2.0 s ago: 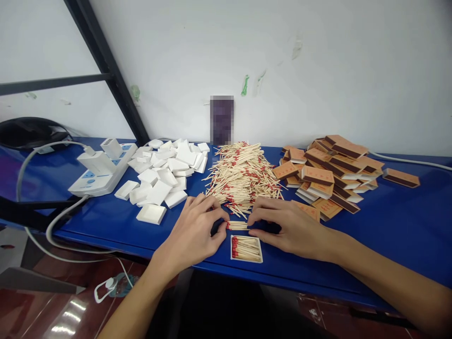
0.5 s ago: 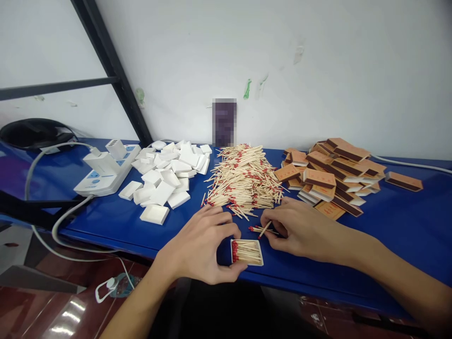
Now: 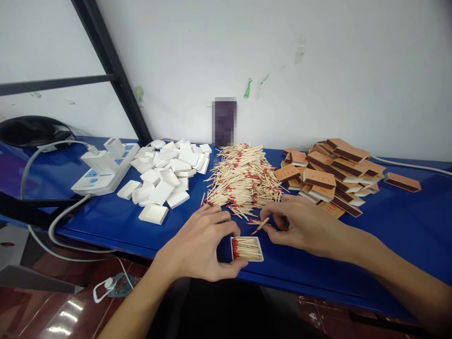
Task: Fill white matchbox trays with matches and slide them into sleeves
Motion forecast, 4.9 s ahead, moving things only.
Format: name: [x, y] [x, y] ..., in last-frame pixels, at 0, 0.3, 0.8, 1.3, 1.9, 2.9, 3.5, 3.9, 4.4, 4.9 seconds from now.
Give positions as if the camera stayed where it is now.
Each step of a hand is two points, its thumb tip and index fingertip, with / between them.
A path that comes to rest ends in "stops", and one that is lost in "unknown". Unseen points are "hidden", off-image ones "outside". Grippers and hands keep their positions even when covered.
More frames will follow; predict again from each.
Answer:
white tray filled with matches: [247, 249] [245, 248] [247, 248] [247, 245] [247, 246] [246, 248] [248, 251] [245, 250] [245, 241] [244, 239]
small bunch of red-tipped matches: [260, 224] [248, 245] [249, 246] [250, 243] [249, 244] hidden hidden hidden hidden hidden
left hand: [245, 261]/[237, 241] [245, 262]/[237, 242] [246, 266]/[246, 235] [247, 264]/[250, 238] [246, 265]/[249, 238] [245, 264]/[242, 248] [243, 266]/[243, 249] [241, 265]/[239, 252] [242, 255]/[239, 239] [241, 252]/[238, 236]
right hand: [267, 227]/[265, 228] [260, 248]/[261, 254] [266, 230]/[262, 231] [264, 227]/[269, 232] [265, 225]/[269, 231] [258, 245]/[259, 253] [255, 235]/[253, 239] [254, 229]/[251, 234] [265, 231]/[254, 236] [261, 231]/[248, 233]

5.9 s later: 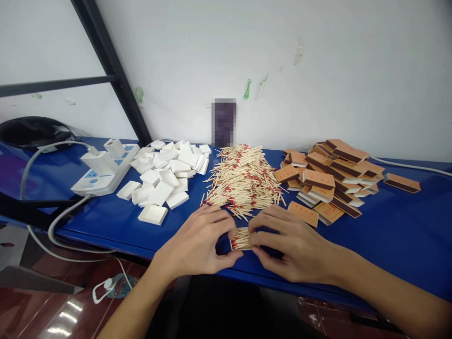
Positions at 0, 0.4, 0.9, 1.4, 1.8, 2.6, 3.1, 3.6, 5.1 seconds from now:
orange matchbox sleeve: [303, 214] [303, 214] [303, 214] [303, 214] [303, 214] [303, 214] [303, 214] [303, 214] [276, 244]
left hand: [241, 251]/[232, 242] [242, 252]/[234, 243] [243, 253]/[242, 238] [241, 252]/[243, 243] [241, 252]/[243, 247] [240, 250]/[248, 242] [241, 250]/[249, 235] [243, 254]/[246, 239] [241, 247]/[238, 239]
right hand: [256, 244]/[252, 250] [256, 246]/[250, 241] [253, 246]/[250, 242] [253, 238]/[250, 241] [252, 238]/[252, 243] [257, 242]/[251, 244] [253, 237]/[257, 245] [253, 233]/[255, 240] [283, 253]/[274, 240]

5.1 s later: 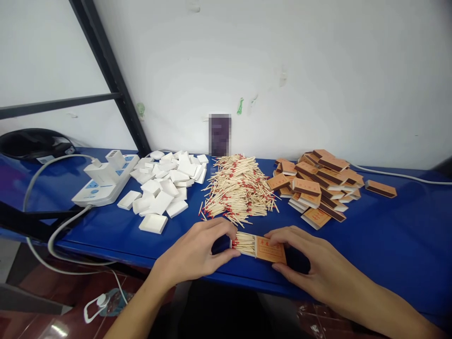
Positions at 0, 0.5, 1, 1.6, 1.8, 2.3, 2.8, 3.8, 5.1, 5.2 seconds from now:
white tray filled with matches: [244, 244] [247, 247] [247, 251] [245, 250] [241, 250] [237, 251] [298, 219] [371, 181] stops
orange matchbox sleeve: [270, 250] [276, 251] [273, 253] [264, 251] [257, 251] [251, 252] [426, 158] [383, 180] [389, 184] [389, 184]
empty white matchbox tray: [153, 223] [153, 223] [153, 223] [153, 223] [153, 223] [153, 223] [153, 223] [153, 223] [188, 240] [216, 244]
orange matchbox sleeve: [307, 186] [307, 186] [307, 186] [307, 186] [307, 186] [307, 186] [307, 186] [307, 186] [287, 227] [285, 228]
left hand: [238, 253]/[235, 246] [240, 259]/[245, 243] [243, 264]/[249, 241] [244, 263]/[247, 244] [247, 269]/[248, 243] [248, 280]/[232, 258] [242, 255]/[233, 250] [237, 247]/[232, 246] [193, 249]/[194, 255] [218, 257]/[219, 262]
right hand: [278, 258]/[269, 246] [283, 260]/[268, 249] [280, 262]/[268, 254] [270, 260]/[258, 252] [263, 262]/[250, 254] [256, 264]/[244, 258] [412, 160]/[408, 160] [372, 176]/[364, 170] [292, 234]/[282, 226] [280, 230]/[271, 224]

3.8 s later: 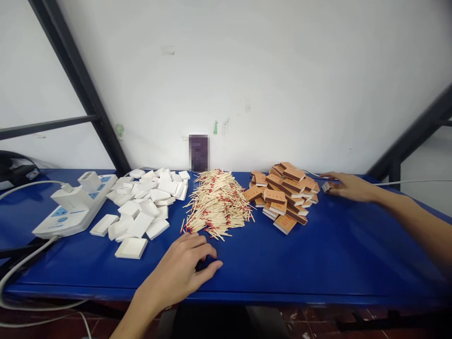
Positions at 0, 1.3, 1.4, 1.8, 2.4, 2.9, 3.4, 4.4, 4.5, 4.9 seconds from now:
empty white matchbox tray: [131, 248] [169, 262] [197, 263] [216, 261] [220, 260] [218, 259] [218, 258] [221, 269] stops
orange matchbox sleeve: [275, 196] [262, 237] [260, 238] hidden hidden hidden hidden hidden hidden hidden
left hand: [219, 262]/[214, 263] [175, 271]/[176, 278] [201, 275]/[201, 282] [205, 258]/[213, 258] [214, 277]/[212, 269] [195, 268]/[211, 247] [195, 262]/[208, 259] [202, 247]/[199, 258] [201, 249]/[196, 262] [201, 248]/[210, 248]
right hand: [327, 184]/[321, 178] [267, 243]/[258, 236] [256, 240]/[248, 235] [221, 239]/[225, 240] [231, 242]/[229, 245] stops

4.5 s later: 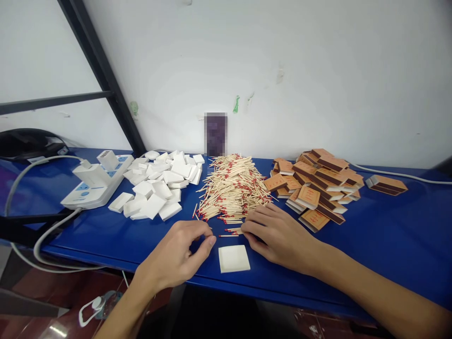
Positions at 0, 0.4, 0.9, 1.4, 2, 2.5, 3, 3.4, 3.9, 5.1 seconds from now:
small bunch of red-tipped matches: [234, 232] [234, 232] [238, 230] [240, 231] [237, 232] [235, 230] [233, 235] [231, 240] stops
left hand: [213, 236]/[208, 248] [213, 234]/[223, 235] [209, 240]/[226, 252] [210, 256]/[232, 244] [210, 237]/[212, 243] [212, 237]/[205, 251] [226, 275]/[226, 248] [221, 278]/[224, 252] [223, 273]/[226, 248] [211, 229]/[216, 230]
right hand: [246, 232]/[245, 235] [244, 231]/[243, 233] [251, 230]/[249, 233] [255, 232]/[243, 228] [251, 231]/[245, 236] [244, 232]/[237, 234] [242, 238]/[237, 239] [241, 241]/[238, 245] [241, 241]/[238, 246] [249, 231]/[233, 227]

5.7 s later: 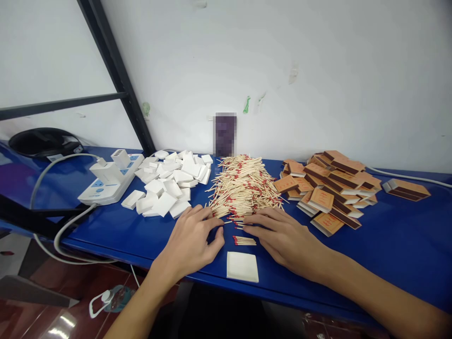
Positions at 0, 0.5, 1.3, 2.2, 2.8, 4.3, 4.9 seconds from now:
left hand: [220, 227]/[224, 227] [220, 227]/[223, 227] [222, 234]/[236, 225] [222, 231]/[233, 223] [224, 243]/[228, 237] [236, 282]/[227, 259] [238, 281]/[229, 257]
right hand: [258, 233]/[243, 231] [256, 233]/[242, 230] [254, 231]/[244, 233] [249, 232]/[243, 234] [253, 240]/[243, 238] [249, 239]/[242, 237] [250, 238]/[240, 241]

